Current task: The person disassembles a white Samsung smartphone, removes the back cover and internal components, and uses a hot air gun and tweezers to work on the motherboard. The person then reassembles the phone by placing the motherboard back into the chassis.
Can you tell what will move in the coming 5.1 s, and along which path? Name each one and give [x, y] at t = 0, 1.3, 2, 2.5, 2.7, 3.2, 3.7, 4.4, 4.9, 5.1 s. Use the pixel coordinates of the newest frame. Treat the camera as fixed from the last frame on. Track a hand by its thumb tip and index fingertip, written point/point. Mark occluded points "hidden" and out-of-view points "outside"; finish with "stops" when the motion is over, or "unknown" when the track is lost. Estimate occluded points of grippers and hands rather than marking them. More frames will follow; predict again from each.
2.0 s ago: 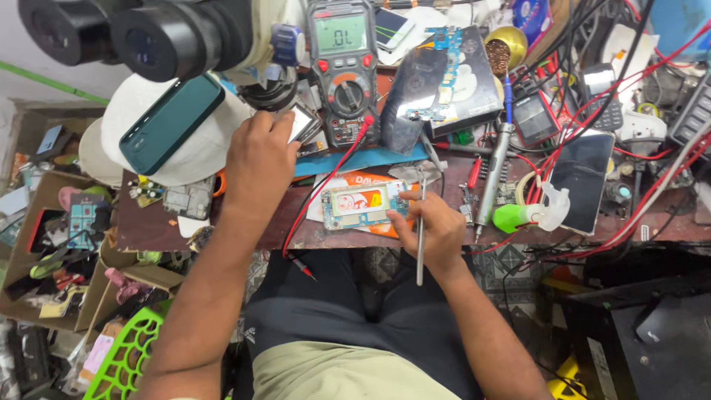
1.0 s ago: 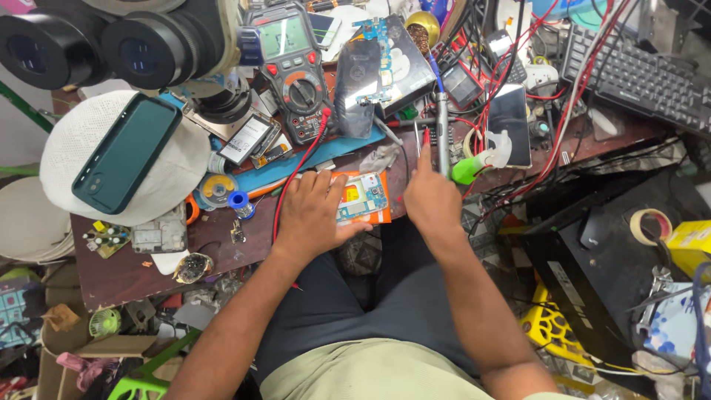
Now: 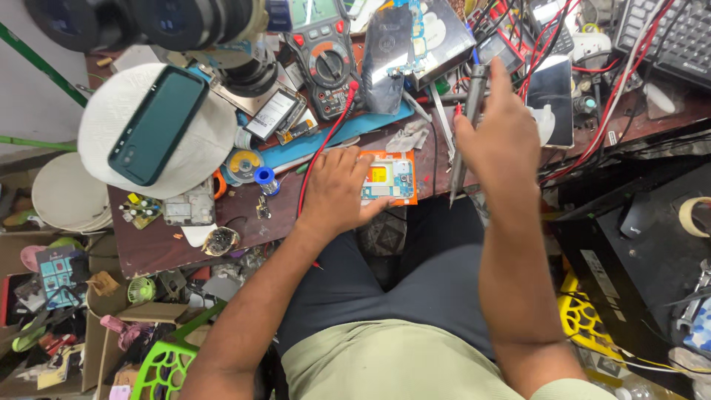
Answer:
grey electric screwdriver: [468, 128] [465, 142] [456, 138] [456, 136] [452, 135] [452, 132] [445, 134] [441, 136] [464, 136] [462, 134]
white phone chassis: [378, 179] [369, 151] [368, 154] [367, 155] [367, 156] [367, 156] [368, 157] [369, 152] stops
blue phone motherboard: [383, 191] [380, 164] [379, 167] [379, 168] [379, 168] [378, 169] [379, 169] [379, 165] [384, 155] [384, 155]
left hand: [390, 203]/[369, 155] [390, 196]/[363, 154] [391, 197]/[363, 153] [391, 197]/[363, 153] [391, 198]/[363, 153] [390, 198]/[364, 153] [390, 198]/[364, 152] [392, 191]/[370, 158] [389, 186]/[378, 176] [385, 182]/[375, 180]
right hand: [458, 115]/[501, 47] [460, 148]/[531, 110] [455, 145]/[522, 109] [453, 144]/[519, 111] [452, 142]/[517, 111] [451, 140]/[513, 109] [444, 144]/[498, 113] [433, 151]/[475, 118] [470, 136]/[537, 113] [467, 133]/[532, 114]

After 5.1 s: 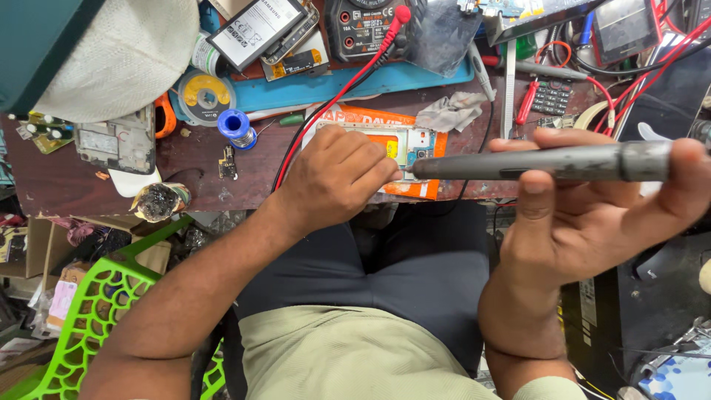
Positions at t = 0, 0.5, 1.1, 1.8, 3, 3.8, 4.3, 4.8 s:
grey electric screwdriver: [542, 164] [563, 158] [479, 184] [442, 172] [494, 158] [495, 156] [465, 171] [456, 161]
white phone chassis: [387, 148] [414, 145] stops
blue phone motherboard: [413, 160] [367, 174] stops
left hand: [398, 176]/[387, 170] [333, 112]/[331, 117] [260, 105]/[271, 100] [289, 106]/[294, 98] [359, 122]/[362, 121] [359, 125]/[364, 123] [360, 124]/[364, 123] [368, 138]/[357, 129]
right hand: [553, 168]/[670, 172] [568, 160]/[644, 146] [465, 198]/[540, 181] [441, 181]/[519, 165] [494, 166]/[596, 157] [488, 162]/[600, 154] [466, 170]/[577, 165] [446, 168]/[548, 162]

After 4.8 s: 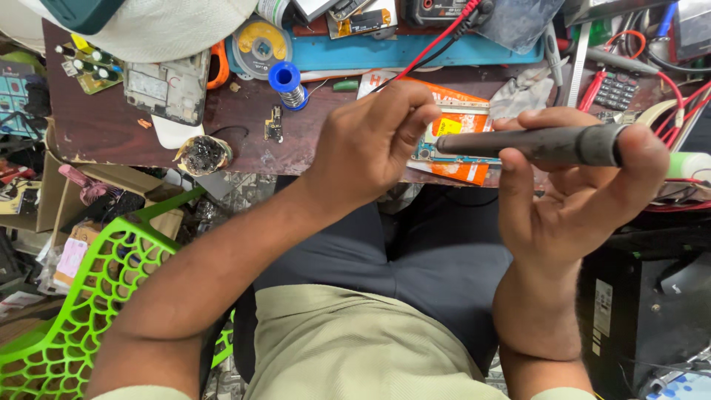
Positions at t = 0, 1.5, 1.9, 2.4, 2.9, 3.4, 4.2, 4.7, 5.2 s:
grey electric screwdriver: [528, 144] [597, 162] [641, 138] [630, 148] [588, 137] [627, 174] [453, 159] [454, 156] [457, 149]
white phone chassis: [460, 127] [460, 127] [460, 127] [460, 127] [460, 127] [460, 127] [443, 133] stops
blue phone motherboard: [458, 159] [458, 159] [458, 159] [458, 159] [458, 159] [458, 159] [425, 173] stops
left hand: [432, 112]/[420, 102] [392, 156]/[399, 144] [394, 139]/[393, 128] [334, 125]/[327, 126] [332, 124]/[317, 131] [378, 147]/[387, 122] [389, 168]/[394, 151] [394, 161]/[395, 148] [392, 160]/[400, 142]
right hand: [509, 153]/[647, 150] [629, 176]/outside outside/[709, 145] [677, 161]/[710, 137] [611, 153]/[665, 132] [610, 147]/[670, 122] [440, 178]/[444, 147] [445, 173]/[448, 140] [445, 170]/[449, 136]

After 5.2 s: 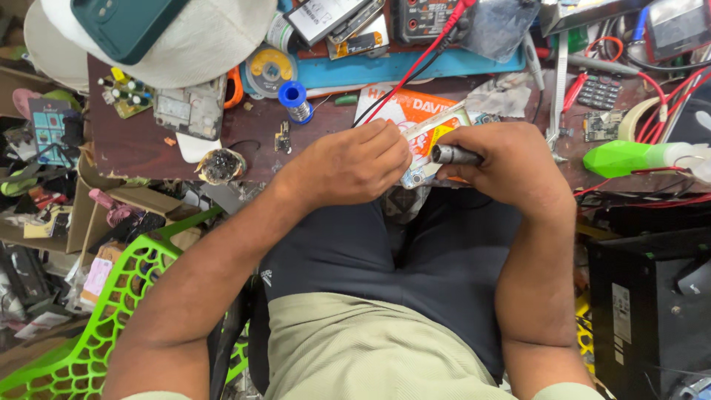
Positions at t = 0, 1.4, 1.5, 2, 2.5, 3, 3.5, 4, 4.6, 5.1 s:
left hand: [391, 168]/[398, 150] [386, 163]/[397, 148] [386, 163]/[395, 148] [386, 162]/[392, 149] [387, 154]/[402, 139] [397, 157]/[396, 142] [386, 161]/[400, 154] [379, 166]/[392, 149] [410, 157]/[382, 148] [384, 170]/[401, 150]

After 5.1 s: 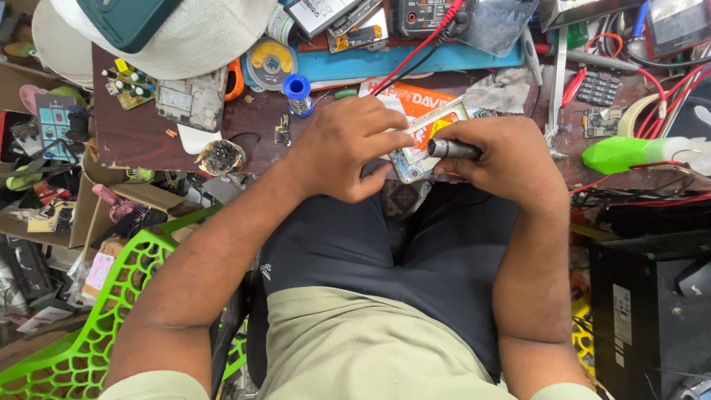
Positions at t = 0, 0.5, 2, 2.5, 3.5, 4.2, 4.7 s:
grey electric screwdriver: [451, 149] [485, 147] [480, 210] [473, 222] [488, 199] [464, 193] [461, 203]
blue phone motherboard: [422, 167] [448, 154] [457, 147] stops
left hand: [384, 166]/[401, 146] [382, 161]/[402, 150] [395, 168]/[400, 146] [396, 168]/[400, 146] [394, 160]/[403, 144] [388, 164]/[401, 146] [398, 172]/[403, 147]
right hand: [440, 170]/[441, 136] [462, 164]/[466, 130] [463, 166]/[474, 155] [463, 175]/[475, 168] [458, 174]/[477, 167] [428, 188]/[453, 170] [431, 186]/[458, 166]

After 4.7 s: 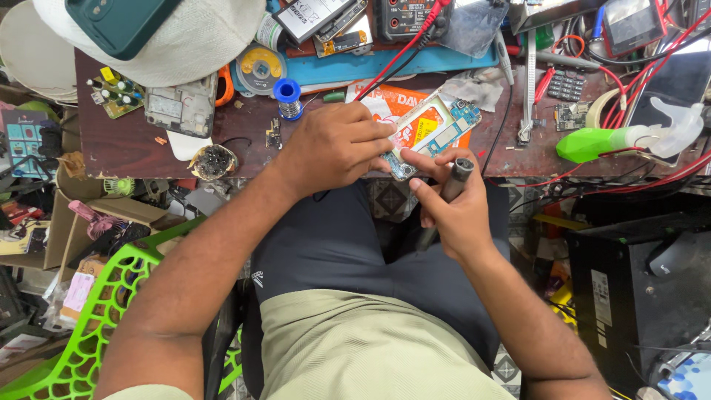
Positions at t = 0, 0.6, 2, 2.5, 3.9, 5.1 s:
grey electric screwdriver: [447, 198] [435, 198] [431, 204] [441, 202] [470, 163] [512, 179]
white phone chassis: [430, 130] [429, 130] [432, 128] [422, 132] [401, 146] [402, 143]
blue phone motherboard: [441, 140] [440, 139] [443, 136] [433, 142] [408, 164] [419, 165]
left hand: [386, 172]/[389, 147] [387, 171]/[382, 149] [389, 172]/[394, 152] [378, 183]/[383, 155] [376, 176]/[397, 139] [385, 189]/[388, 119]
right hand: [417, 184]/[441, 163] [409, 182]/[424, 178] [430, 184]/[438, 186] [423, 175]/[437, 181] [431, 175]/[469, 143] [456, 183]/[511, 154]

